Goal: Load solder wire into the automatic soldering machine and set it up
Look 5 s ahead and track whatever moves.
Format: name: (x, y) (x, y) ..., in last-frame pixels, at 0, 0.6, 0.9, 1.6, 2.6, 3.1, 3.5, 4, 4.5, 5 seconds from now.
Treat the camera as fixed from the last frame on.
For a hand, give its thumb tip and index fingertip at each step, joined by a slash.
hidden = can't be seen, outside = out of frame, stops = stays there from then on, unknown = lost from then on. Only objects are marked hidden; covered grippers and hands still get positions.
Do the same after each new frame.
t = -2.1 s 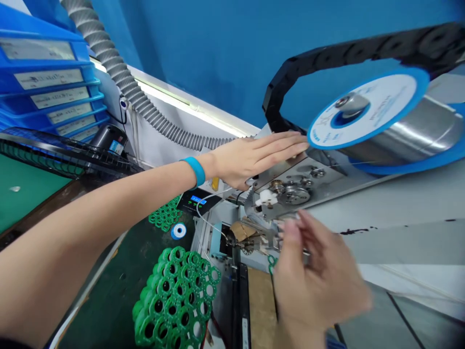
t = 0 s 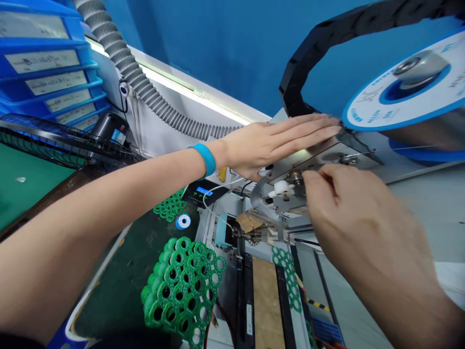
silver solder wire strand: (305, 174) (310, 173) (313, 173) (254, 201) (259, 196) (341, 178) (325, 172) (333, 171) (331, 158) (343, 161)
left hand: (272, 175)/(329, 128) (264, 172)/(325, 131) (268, 172)/(325, 130) (273, 171)/(325, 132) (266, 171)/(321, 130) stops
right hand: (322, 187)/(311, 189) (324, 197)/(311, 173) (326, 196)/(313, 176) (256, 210)/(258, 201) (259, 199)/(253, 199) (337, 184)/(361, 171) (321, 174)/(322, 172) (330, 177)/(339, 171) (337, 193)/(331, 161) (365, 200)/(342, 165)

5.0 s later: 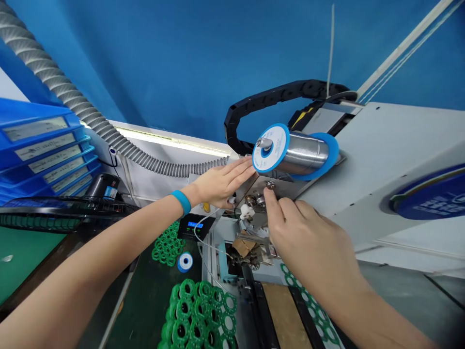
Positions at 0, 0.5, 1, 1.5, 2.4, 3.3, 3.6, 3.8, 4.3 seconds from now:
silver solder wire strand: (267, 189) (244, 233) (238, 220) (239, 220) (237, 220) (250, 222) (256, 225) (259, 227) (262, 228)
left hand: (236, 202)/(254, 168) (234, 202)/(253, 168) (238, 202)/(254, 166) (236, 203)/(251, 168) (247, 209)/(266, 176) (270, 190)/(269, 187) (277, 195)/(271, 187) (280, 200)/(272, 192) (276, 201)/(283, 190)
right hand: (286, 213)/(268, 191) (249, 234)/(251, 228) (237, 221)/(231, 221) (239, 221)/(230, 224) (237, 223)/(229, 224) (240, 223)/(229, 227) (244, 225)/(232, 229) (247, 226)/(234, 228) (250, 226)/(234, 227)

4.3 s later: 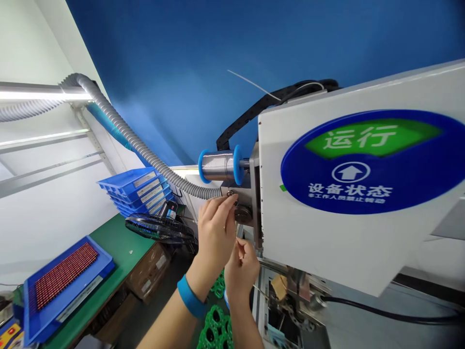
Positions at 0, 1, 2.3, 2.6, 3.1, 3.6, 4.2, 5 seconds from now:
left hand: (230, 207)/(239, 198) (226, 193)/(227, 203) (215, 206)/(216, 186) (228, 215)/(232, 185) (238, 221)/(232, 184) (234, 220)/(231, 183) stops

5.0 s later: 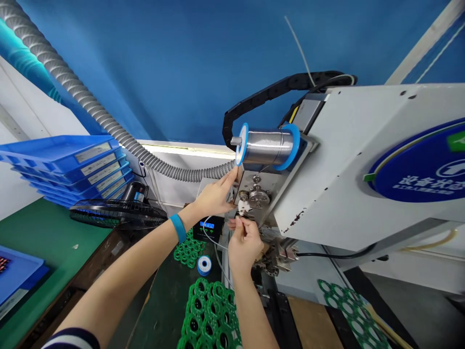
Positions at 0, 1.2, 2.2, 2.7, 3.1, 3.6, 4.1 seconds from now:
silver solder wire strand: (238, 217) (231, 230) (227, 245) (227, 245) (235, 230) (239, 236) (235, 236)
left hand: (232, 202)/(239, 164) (232, 201)/(238, 164) (234, 202)/(238, 165) (228, 222)/(228, 202) (236, 239)/(237, 229) (239, 237)/(243, 238) (236, 238)/(241, 239)
right hand: (239, 219)/(235, 221) (231, 234)/(227, 237) (227, 248)/(223, 250) (228, 250)/(224, 252) (226, 255)/(223, 252) outside outside

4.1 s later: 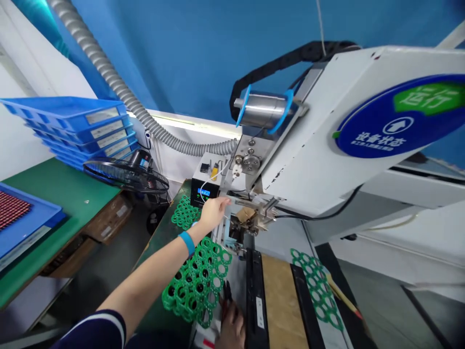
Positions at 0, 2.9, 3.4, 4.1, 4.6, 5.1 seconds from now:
thin white wire feed tube: (202, 197) (202, 197) (202, 197) (202, 197) (202, 197) (217, 216)
left hand: (228, 200)/(232, 203) outside outside (74, 347)/(98, 301) (212, 196)/(204, 177) (214, 205)/(216, 210)

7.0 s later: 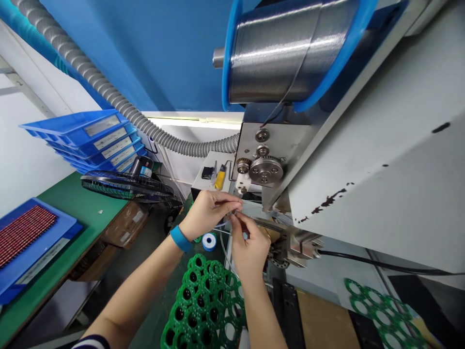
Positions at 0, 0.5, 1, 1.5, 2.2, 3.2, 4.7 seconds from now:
right hand: (234, 217)/(230, 214) (234, 218)/(231, 215) (236, 213)/(232, 210) (237, 205)/(235, 201) stops

